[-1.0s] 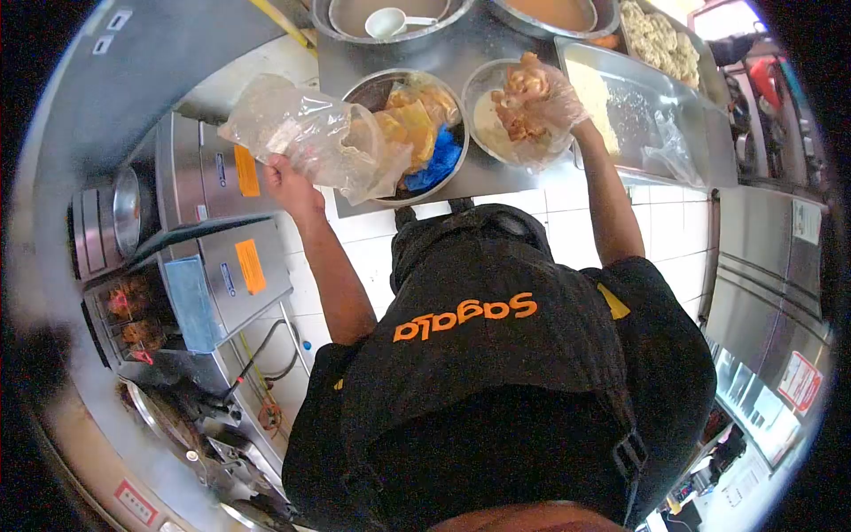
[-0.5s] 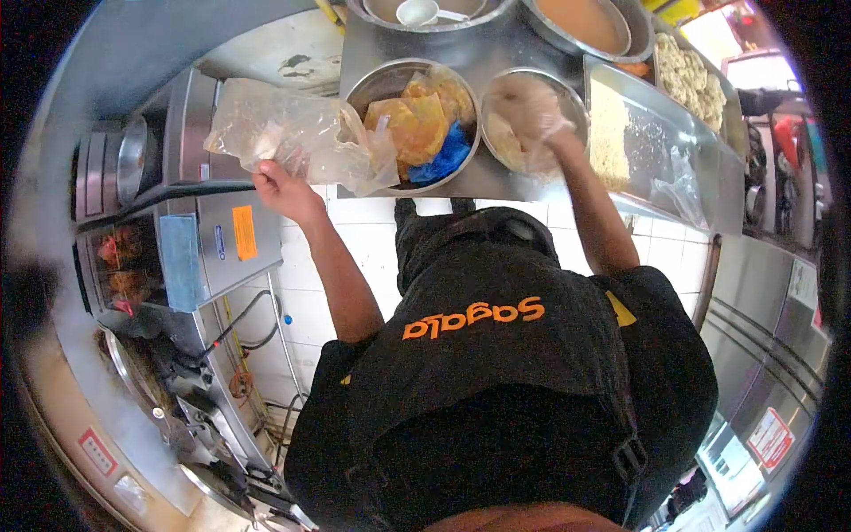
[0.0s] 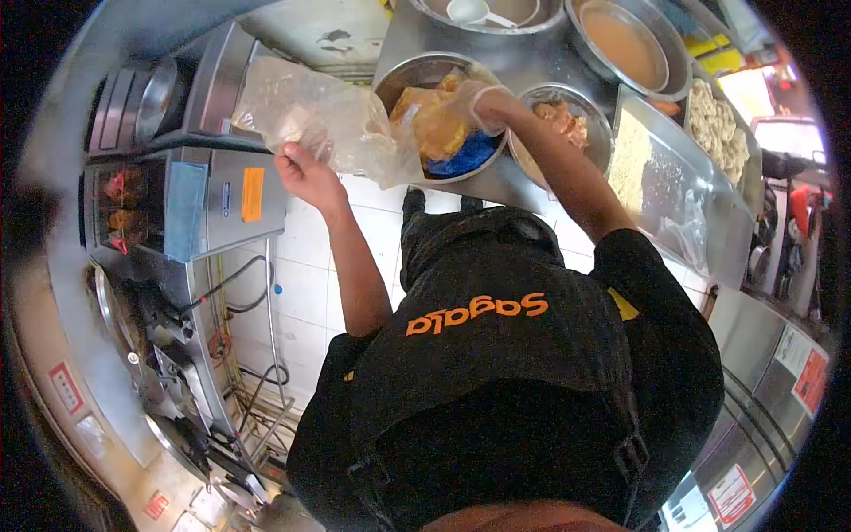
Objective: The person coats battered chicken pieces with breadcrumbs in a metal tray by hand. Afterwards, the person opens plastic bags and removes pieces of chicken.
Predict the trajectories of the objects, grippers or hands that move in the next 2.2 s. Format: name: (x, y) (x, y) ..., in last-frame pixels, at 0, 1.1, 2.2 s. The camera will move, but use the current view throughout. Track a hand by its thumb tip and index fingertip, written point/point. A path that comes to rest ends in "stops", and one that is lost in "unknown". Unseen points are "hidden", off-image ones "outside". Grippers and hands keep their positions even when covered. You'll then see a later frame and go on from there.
yellowish plastic bag of chicken: (433, 121) (461, 119) (429, 103)
left hand: (290, 143)/(306, 149) (424, 132)/(423, 93) (417, 109)/(414, 96)
right hand: (452, 118)/(455, 111) (457, 107)/(453, 104) (449, 98)/(441, 82)

